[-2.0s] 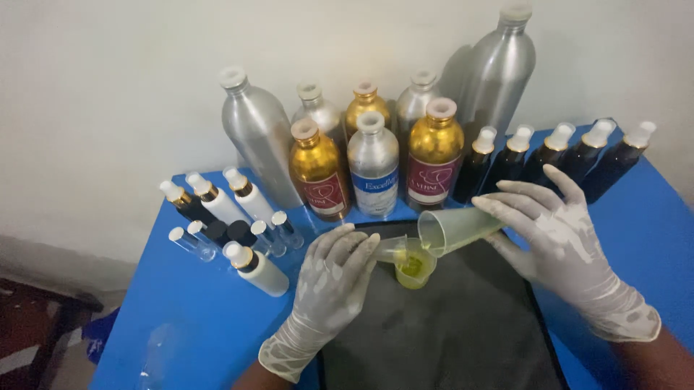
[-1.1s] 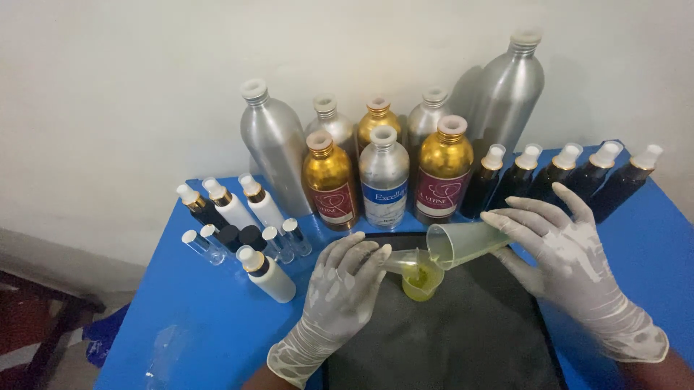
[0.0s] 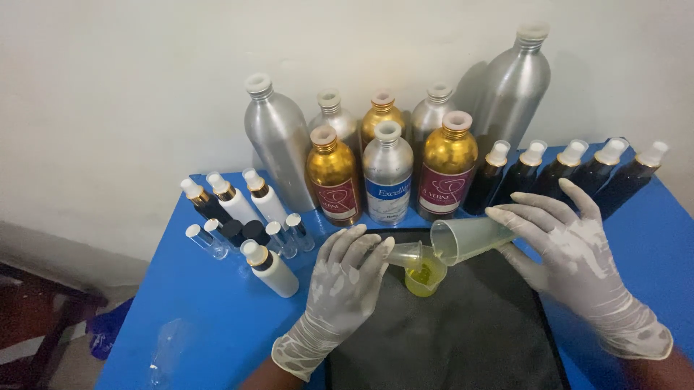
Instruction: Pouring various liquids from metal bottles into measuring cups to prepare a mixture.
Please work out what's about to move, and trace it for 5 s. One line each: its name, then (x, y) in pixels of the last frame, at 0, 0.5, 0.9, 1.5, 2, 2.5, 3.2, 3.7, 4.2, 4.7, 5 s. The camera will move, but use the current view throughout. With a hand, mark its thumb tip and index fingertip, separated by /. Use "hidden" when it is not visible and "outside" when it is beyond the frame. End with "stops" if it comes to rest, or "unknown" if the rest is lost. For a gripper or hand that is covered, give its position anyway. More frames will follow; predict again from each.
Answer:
right hand: (499, 250)/(490, 211) (499, 249)/(489, 210) (501, 248)/(489, 211) (504, 248)/(489, 210) (505, 250)/(489, 215) (500, 248)/(487, 212) (503, 247)/(489, 212) (500, 246)/(486, 210) (500, 244)/(483, 210) (508, 248)/(486, 212) (513, 244)/(487, 208)

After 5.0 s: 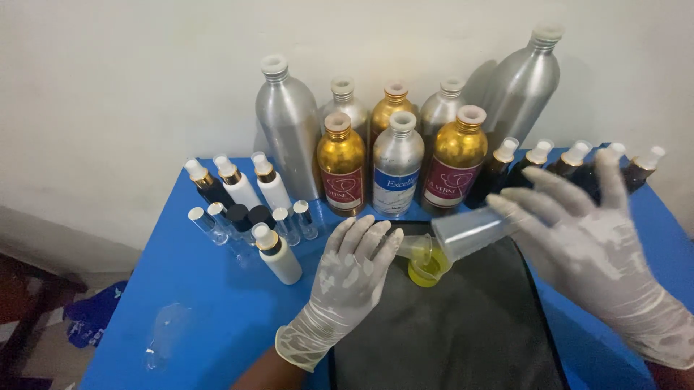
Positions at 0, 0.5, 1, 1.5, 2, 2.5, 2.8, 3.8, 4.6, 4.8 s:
large clear conical measuring cup: (472, 231) (473, 231) (482, 227) (485, 230) (478, 232) (517, 212) (587, 212) (614, 229) stops
small clear measuring cup: (414, 247) (414, 246) (416, 247) (417, 246) (417, 246) (411, 237) (404, 233) (393, 238) stops
left hand: (384, 258)/(398, 228) (382, 258)/(399, 229) (385, 257)/(399, 228) (387, 257)/(401, 228) (383, 257)/(399, 226) (395, 257)/(394, 225) (397, 256)/(388, 231) (394, 257)/(385, 234) stops
right hand: (515, 237)/(492, 201) (515, 240)/(495, 203) (519, 238)/(505, 203) (519, 242)/(511, 205) (519, 244)/(514, 205) (519, 251)/(538, 211) (572, 250)/(592, 231) (589, 261)/(615, 243) (578, 260)/(605, 253) (588, 270)/(613, 260)

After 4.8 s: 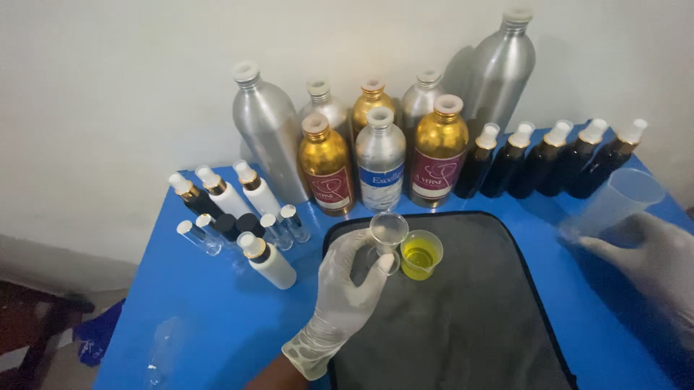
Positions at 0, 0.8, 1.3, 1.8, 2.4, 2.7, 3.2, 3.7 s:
large clear conical measuring cup: (609, 205) (628, 200) stops
small clear measuring cup: (386, 238) (447, 302) (563, 199) (555, 208) (559, 212) stops
left hand: (389, 260)/(375, 234) (434, 327)/(430, 290) (404, 281)/(391, 243) (390, 259)/(382, 233) (391, 261)/(384, 236) (392, 292)/(383, 257) (266, 254)/(223, 228) (283, 272)/(255, 256)
right hand: (586, 249)/(611, 238) (439, 328)/(436, 264) (542, 216)/(560, 171) (538, 217)/(561, 184) (542, 213)/(576, 179) (467, 240)/(484, 209) (463, 251)/(478, 238) (465, 255)/(475, 236)

